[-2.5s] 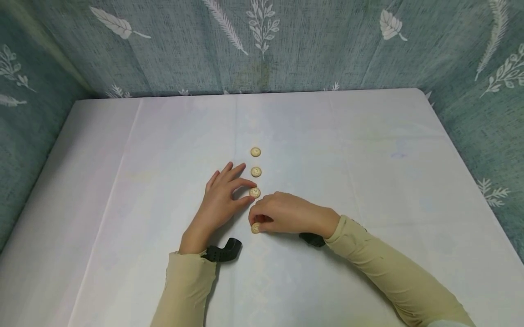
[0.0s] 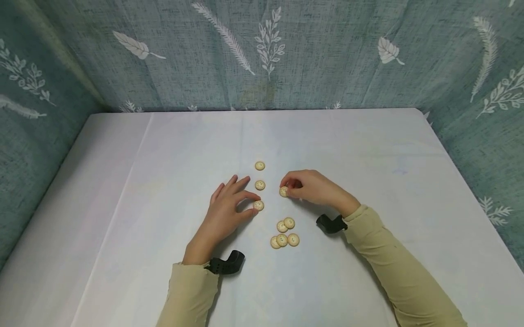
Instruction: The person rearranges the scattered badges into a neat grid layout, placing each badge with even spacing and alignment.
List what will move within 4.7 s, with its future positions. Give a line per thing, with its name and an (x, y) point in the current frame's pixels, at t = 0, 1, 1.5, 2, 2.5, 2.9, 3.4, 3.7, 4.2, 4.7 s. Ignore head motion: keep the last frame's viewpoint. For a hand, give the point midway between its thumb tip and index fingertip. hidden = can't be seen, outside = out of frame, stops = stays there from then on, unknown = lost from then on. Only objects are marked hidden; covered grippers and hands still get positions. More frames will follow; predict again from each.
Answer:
round cream button badge: (284, 192) (285, 178) (284, 173) (284, 170) (283, 168) (283, 165) stops
right hand: (277, 190) (278, 177) (277, 173) (277, 172) (277, 169) (276, 167) (275, 166) (276, 165) (276, 160) (274, 176)

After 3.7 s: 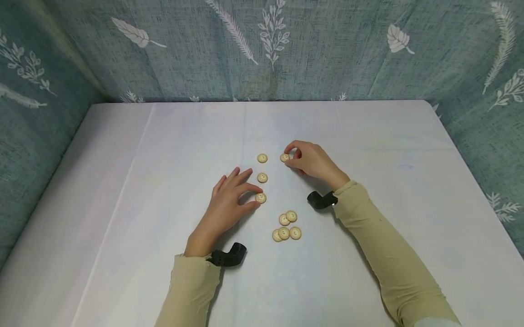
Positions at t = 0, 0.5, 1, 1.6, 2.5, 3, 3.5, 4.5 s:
round cream button badge: (292, 216) (292, 216) (292, 216) (292, 216) (292, 215) (293, 215) (293, 212) (298, 207)
right hand: (278, 159) (279, 154) (277, 169) (282, 189) (286, 211) (287, 216) (287, 214) (292, 207)

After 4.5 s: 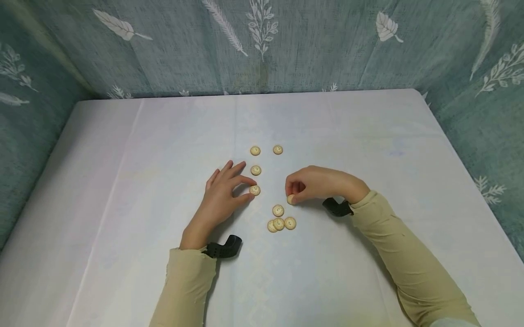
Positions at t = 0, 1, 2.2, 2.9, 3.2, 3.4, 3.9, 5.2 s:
round cream button badge: (292, 199) (292, 187) (288, 182) (285, 177) (284, 176) (283, 174) (281, 170) (279, 169)
right hand: (285, 199) (283, 187) (282, 183) (279, 177) (278, 176) (277, 174) (275, 171) (273, 170)

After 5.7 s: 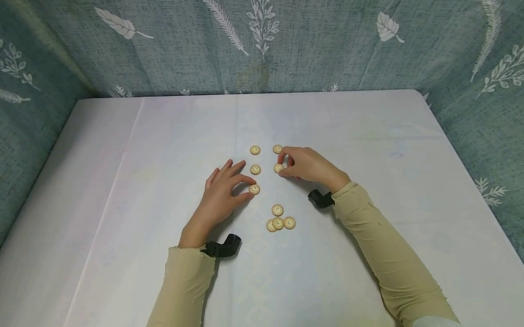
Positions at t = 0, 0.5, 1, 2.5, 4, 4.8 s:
right hand: (273, 169) (274, 169) (274, 169) (271, 168) (269, 187) (273, 205)

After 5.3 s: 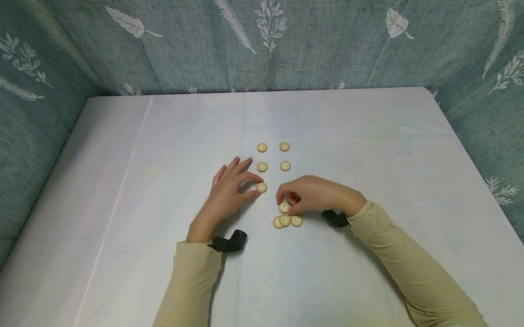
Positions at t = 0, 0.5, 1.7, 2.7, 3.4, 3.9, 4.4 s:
round cream button badge: (284, 207) (292, 205) (299, 188) (289, 185) stops
right hand: (279, 210) (286, 207) (290, 194) (282, 188) stops

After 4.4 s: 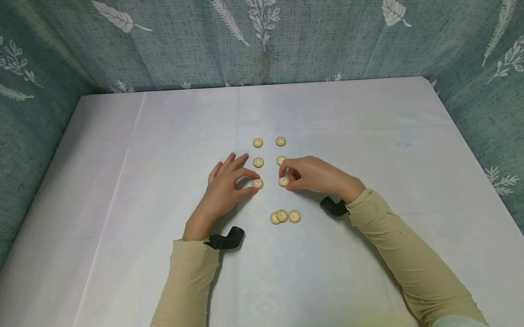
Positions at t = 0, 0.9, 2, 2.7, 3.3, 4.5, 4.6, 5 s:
right hand: (278, 184) (279, 183) (280, 177) (286, 202) (278, 214) (277, 215) (277, 215) (270, 211)

